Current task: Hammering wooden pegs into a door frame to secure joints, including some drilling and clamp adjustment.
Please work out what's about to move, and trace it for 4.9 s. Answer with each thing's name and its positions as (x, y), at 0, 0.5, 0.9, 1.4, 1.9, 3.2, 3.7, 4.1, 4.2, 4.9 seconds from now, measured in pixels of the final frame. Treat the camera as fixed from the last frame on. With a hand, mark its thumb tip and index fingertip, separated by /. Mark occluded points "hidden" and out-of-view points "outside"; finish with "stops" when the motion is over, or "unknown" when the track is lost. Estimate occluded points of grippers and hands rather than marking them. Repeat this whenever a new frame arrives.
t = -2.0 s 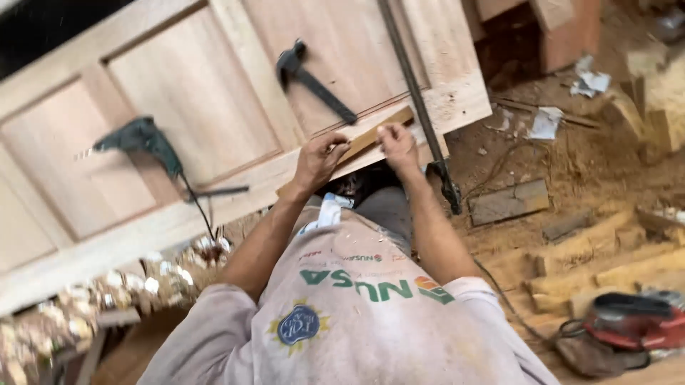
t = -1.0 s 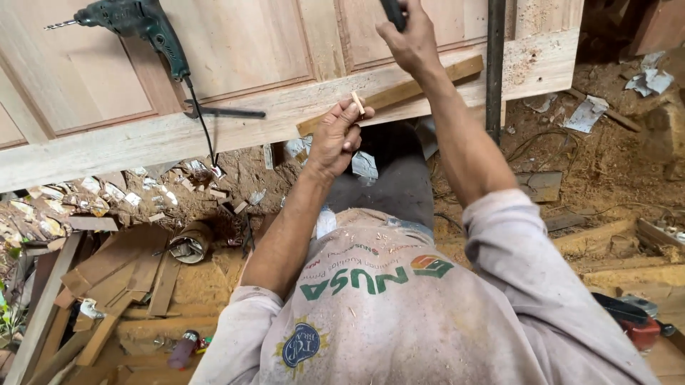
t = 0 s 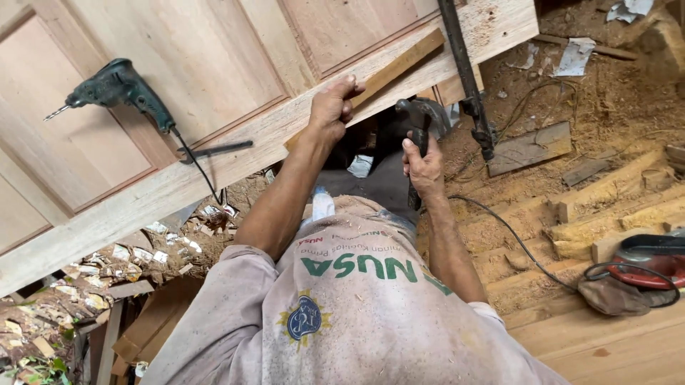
black claw hammer: (420, 134) (422, 94) (402, 75) (397, 72) (408, 72) (405, 74) (409, 95) (479, 28) outside outside
small wooden pegs: (354, 82) (375, 73) (373, 72) (372, 74) (375, 75) (372, 77) (372, 72) (379, 30) outside hidden
left hand: (353, 78)/(353, 79) (378, 72)/(373, 73) (373, 71)/(371, 74) (375, 72)/(370, 73) (374, 76)/(371, 75) (370, 82)/(368, 77) (373, 77)/(369, 71) (385, 32)/(379, 24) outside outside
right hand: (406, 140)/(408, 136) (410, 112)/(425, 88) (394, 104)/(404, 83) (394, 96)/(404, 73) (402, 97)/(412, 76) (402, 98)/(408, 83) (403, 108)/(408, 100) (448, 97)/(476, 51) (463, 60)/(458, 66) outside

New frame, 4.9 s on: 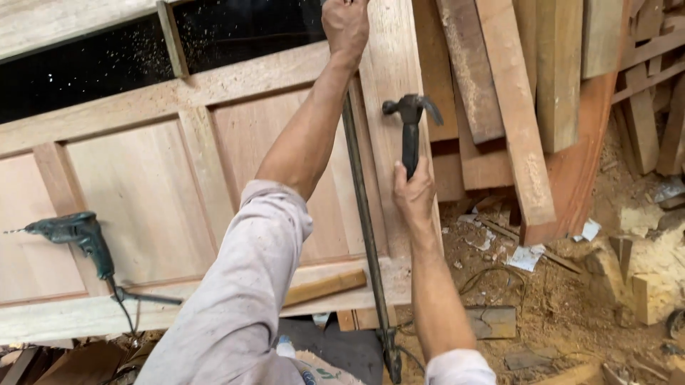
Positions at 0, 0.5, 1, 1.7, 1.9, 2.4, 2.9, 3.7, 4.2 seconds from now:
black claw hammer: (410, 137) (410, 139) (410, 140) outside outside outside outside outside outside
right hand: (400, 164)/(407, 167) (396, 163)/(406, 167) (397, 163)/(406, 169) (430, 28)/outside outside outside outside outside outside

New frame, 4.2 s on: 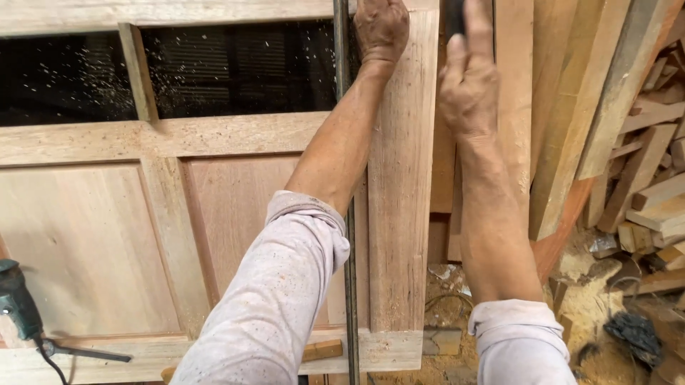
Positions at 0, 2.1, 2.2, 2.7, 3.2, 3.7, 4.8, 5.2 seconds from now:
black claw hammer: (455, 16) (418, 292) (407, 329) outside outside outside outside outside
small wooden pegs: hidden (316, 338) (294, 351) outside outside outside outside (276, 352)
left hand: outside (297, 312)/(330, 317) (266, 323)/(312, 327) outside outside outside outside (275, 356)/(273, 347)
right hand: (455, 43)/(450, 41) (417, 320)/(416, 334) (376, 339)/(383, 340) outside outside outside outside outside

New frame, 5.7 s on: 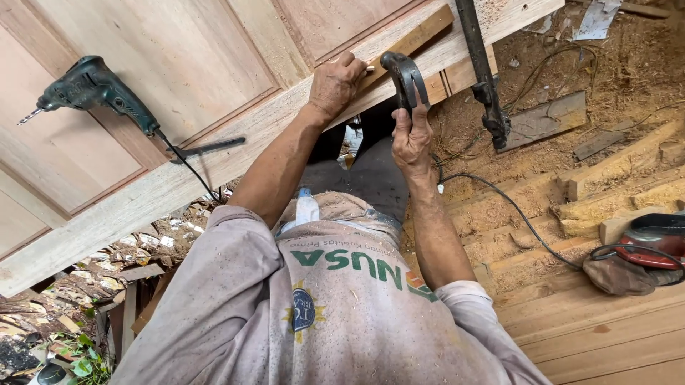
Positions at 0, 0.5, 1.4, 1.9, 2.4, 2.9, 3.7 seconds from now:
black claw hammer: (406, 94) (398, 94) (392, 90) (390, 89) (385, 87) (399, 93) (409, 90)
left hand: (366, 67)/(360, 70) (363, 67)/(359, 71) (362, 73)/(360, 75) (360, 76)/(359, 74) (356, 79)/(357, 73) (360, 77)/(358, 72) (372, 71)/(368, 62)
right hand: (401, 114)/(415, 92) (394, 114)/(405, 92) (391, 109)/(397, 87) (390, 113)/(398, 92) (387, 111)/(392, 89) (395, 117)/(408, 94) (402, 106)/(412, 90)

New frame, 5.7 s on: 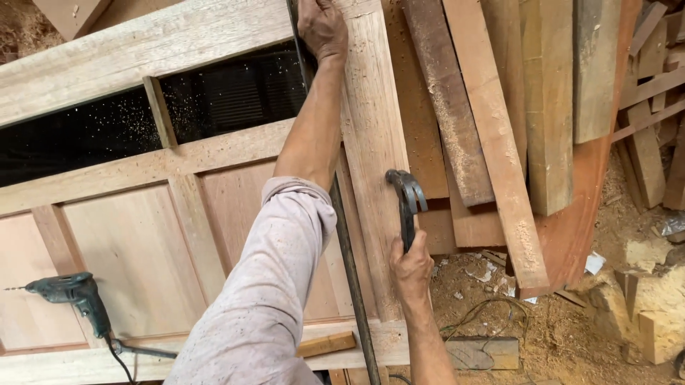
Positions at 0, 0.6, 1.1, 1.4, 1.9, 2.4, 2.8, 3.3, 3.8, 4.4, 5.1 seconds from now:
black claw hammer: (407, 214) (408, 213) (408, 214) (408, 213) (408, 213) (408, 214) (418, 197) (369, 17) outside outside outside
left hand: outside/(322, 2) outside outside outside outside outside outside outside outside (319, 2)/outside (322, 2)/outside
right hand: (400, 237)/(407, 238) (399, 237)/(408, 238) (400, 240)/(410, 237) (400, 239)/(410, 236) (400, 238)/(409, 235) (400, 239)/(410, 235) (415, 227)/(413, 225) (388, 60)/(389, 25) (365, 22)/outside (377, 5)/outside (363, 26)/outside

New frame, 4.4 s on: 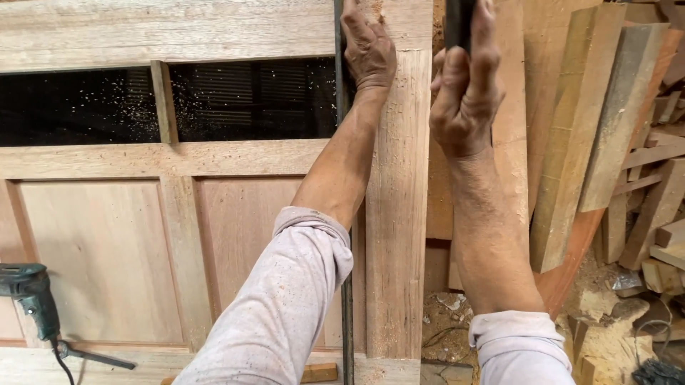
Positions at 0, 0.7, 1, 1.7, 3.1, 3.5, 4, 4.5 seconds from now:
black claw hammer: (458, 24) (401, 27) (457, 22) (406, 34) (404, 29) (419, 41) (409, 215) (421, 248)
left hand: (368, 22)/(356, 0) (373, 23)/outside (369, 21)/outside (373, 23)/(350, 5) (366, 22)/(351, 2) (364, 23)/outside (491, 132)/(503, 123) (329, 252)/(339, 234)
right hand: (455, 57)/(476, 22) (426, 69)/(429, 29) (455, 54)/(475, 20) (423, 69)/(425, 33) (415, 69)/(421, 34) (431, 86)/(439, 55) (398, 251)/(396, 246) (396, 281)/(409, 267)

